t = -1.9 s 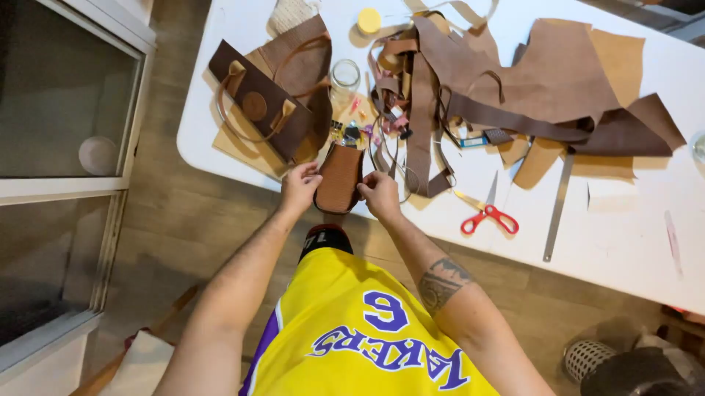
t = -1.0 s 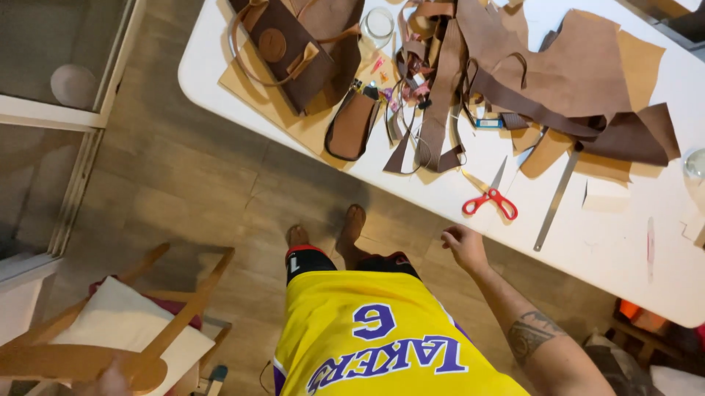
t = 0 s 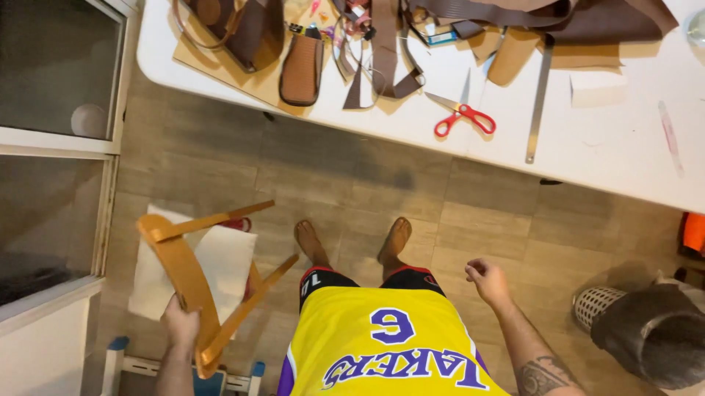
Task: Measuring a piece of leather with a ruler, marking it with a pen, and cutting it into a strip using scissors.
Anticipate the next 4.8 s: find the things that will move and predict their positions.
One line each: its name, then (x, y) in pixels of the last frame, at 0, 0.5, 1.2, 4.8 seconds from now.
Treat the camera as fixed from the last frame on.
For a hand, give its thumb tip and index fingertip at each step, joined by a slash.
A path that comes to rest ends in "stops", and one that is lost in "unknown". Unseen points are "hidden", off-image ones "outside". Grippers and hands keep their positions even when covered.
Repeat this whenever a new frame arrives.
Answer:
wooden chair with cream cushion: (201, 275) (301, 229) (318, 228) hidden
left hand: (197, 310)/(193, 300) (264, 305)/(278, 292) (301, 266)/(302, 237) (318, 106)/(317, 80)
right hand: (468, 268)/(468, 268) (544, 258)/(543, 255) (538, 220)/(535, 218) (546, 123)/(545, 118)

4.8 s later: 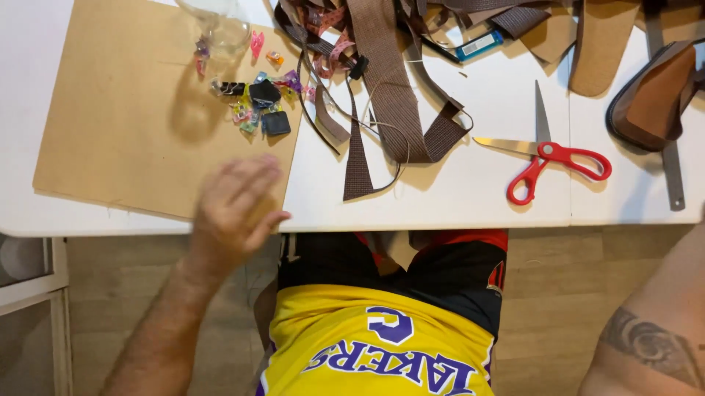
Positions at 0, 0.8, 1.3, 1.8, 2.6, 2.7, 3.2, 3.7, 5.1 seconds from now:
long textured brown leather strip: (391, 82) (391, 82) (391, 82) (391, 82) (383, 69) (381, 73) (378, 62) (415, 45) (160, 157)
clear glass jar: (218, 27) (218, 27) outside outside outside outside outside outside hidden
left hand: (296, 212)/(282, 168) (276, 187)/(208, 107) outside unknown
right hand: (702, 137)/(696, 129) (424, 36)/outside (484, 149)/(491, 134) (462, 147)/(469, 134) (424, 158)/(420, 157) (409, 164)/(405, 164) (586, 72)/(605, 57) unknown

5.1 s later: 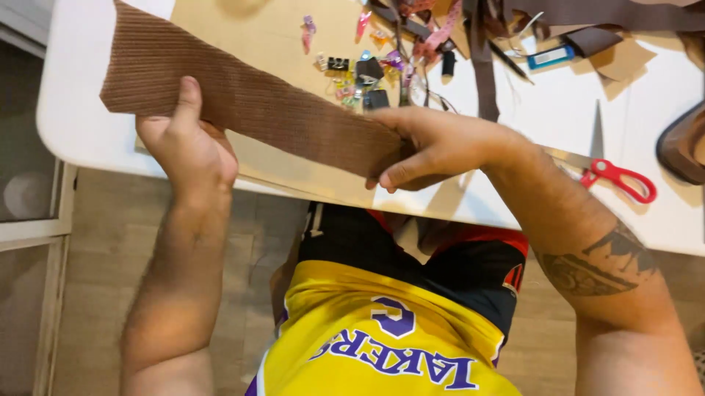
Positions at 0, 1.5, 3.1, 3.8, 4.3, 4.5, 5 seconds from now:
long textured brown leather strip: (259, 101) (275, 133) (290, 114) stops
steel ruler: hidden outside hidden (317, 133) (303, 119) (303, 118) (297, 128)
left hand: (196, 79)/(171, 59) (204, 124)/(189, 118) (218, 159)/(185, 117) (184, 122)/(154, 94) (181, 117)/(180, 101) stops
right hand: (383, 181)/(356, 130) outside unknown

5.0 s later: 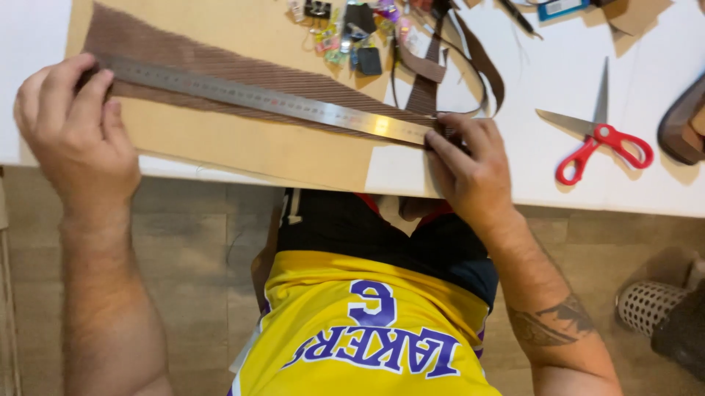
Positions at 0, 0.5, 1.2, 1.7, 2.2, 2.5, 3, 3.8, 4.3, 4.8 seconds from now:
steel ruler: (270, 102) (268, 103) (273, 101) (261, 99) (254, 96) (265, 96) (270, 103) (255, 103) (257, 104) (245, 99)
black pen: (517, 15) (517, 15) (425, 78) (339, 137) (340, 111) (412, 143) (412, 162) (419, 162) (417, 160) (404, 154)
left hand: (108, 92)/(108, 75) (108, 106)/(109, 77) (224, 168)/(176, 124) (173, 126)/(116, 89) (149, 121)/(108, 84) (135, 104)/(106, 71) (133, 82)/(108, 54) (43, 104)/(19, 33) (63, 93)/(42, 40) (83, 81)/(66, 57)
right hand: (430, 144)/(430, 131) (626, 141)/(624, 134) unknown

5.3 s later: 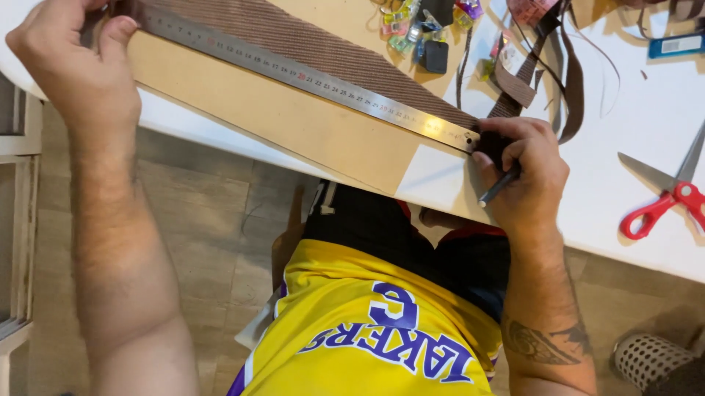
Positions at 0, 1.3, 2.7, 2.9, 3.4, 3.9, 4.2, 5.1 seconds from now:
steel ruler: (302, 77) (287, 74) (334, 101) (328, 108) stops
black pen: (501, 185) (481, 194) (480, 124) (435, 91) (411, 130) (411, 124) (412, 125) (450, 103)
left hand: (133, 22)/(115, 5) (371, 172)/(346, 112) (274, 166)/(224, 92) (298, 160)/(248, 93) (294, 155)/(260, 89) stops
right hand: (481, 148)/(513, 167) (472, 155)/(502, 173) (431, 122)/(408, 124) (385, 88)/(386, 89) (381, 114)/(382, 96) (374, 118)/(379, 93) (379, 120)/(383, 88) (405, 98)/(416, 102)

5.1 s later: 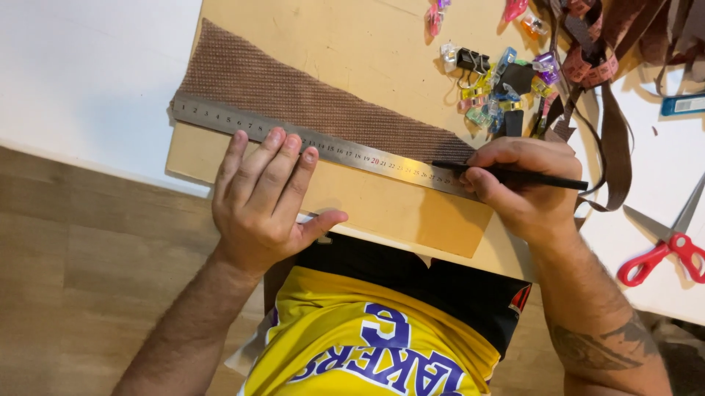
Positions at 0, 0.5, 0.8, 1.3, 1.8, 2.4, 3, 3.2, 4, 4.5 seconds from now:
steel ruler: (370, 160) (370, 160) (370, 160) (370, 160) (370, 160) (370, 160) (368, 155) (357, 149) (320, 134) (324, 137)
black pen: (511, 175) (392, 130) (345, 116) (266, 79) (251, 60) (624, 276) (640, 267) (642, 279) (455, 278) (451, 275)
left hand: (351, 217)/(314, 150) (346, 212)/(309, 153) (332, 213)/(295, 153) (322, 208)/(290, 157) (310, 208)/(289, 154) (343, 210)/(313, 149) (345, 213)/(309, 154) (210, 102)/(189, 67) (169, 55)/(157, 26) (161, 69)/(154, 22)
right hand: (463, 165)/(472, 168) (344, 133)/(352, 131) (296, 121)/(303, 116) (223, 90)/(224, 84) (209, 70)/(211, 65) (609, 268)/(599, 240) (613, 248)/(636, 241) (615, 263)/(635, 254) (450, 282)/(437, 265) (444, 279)/(433, 264)

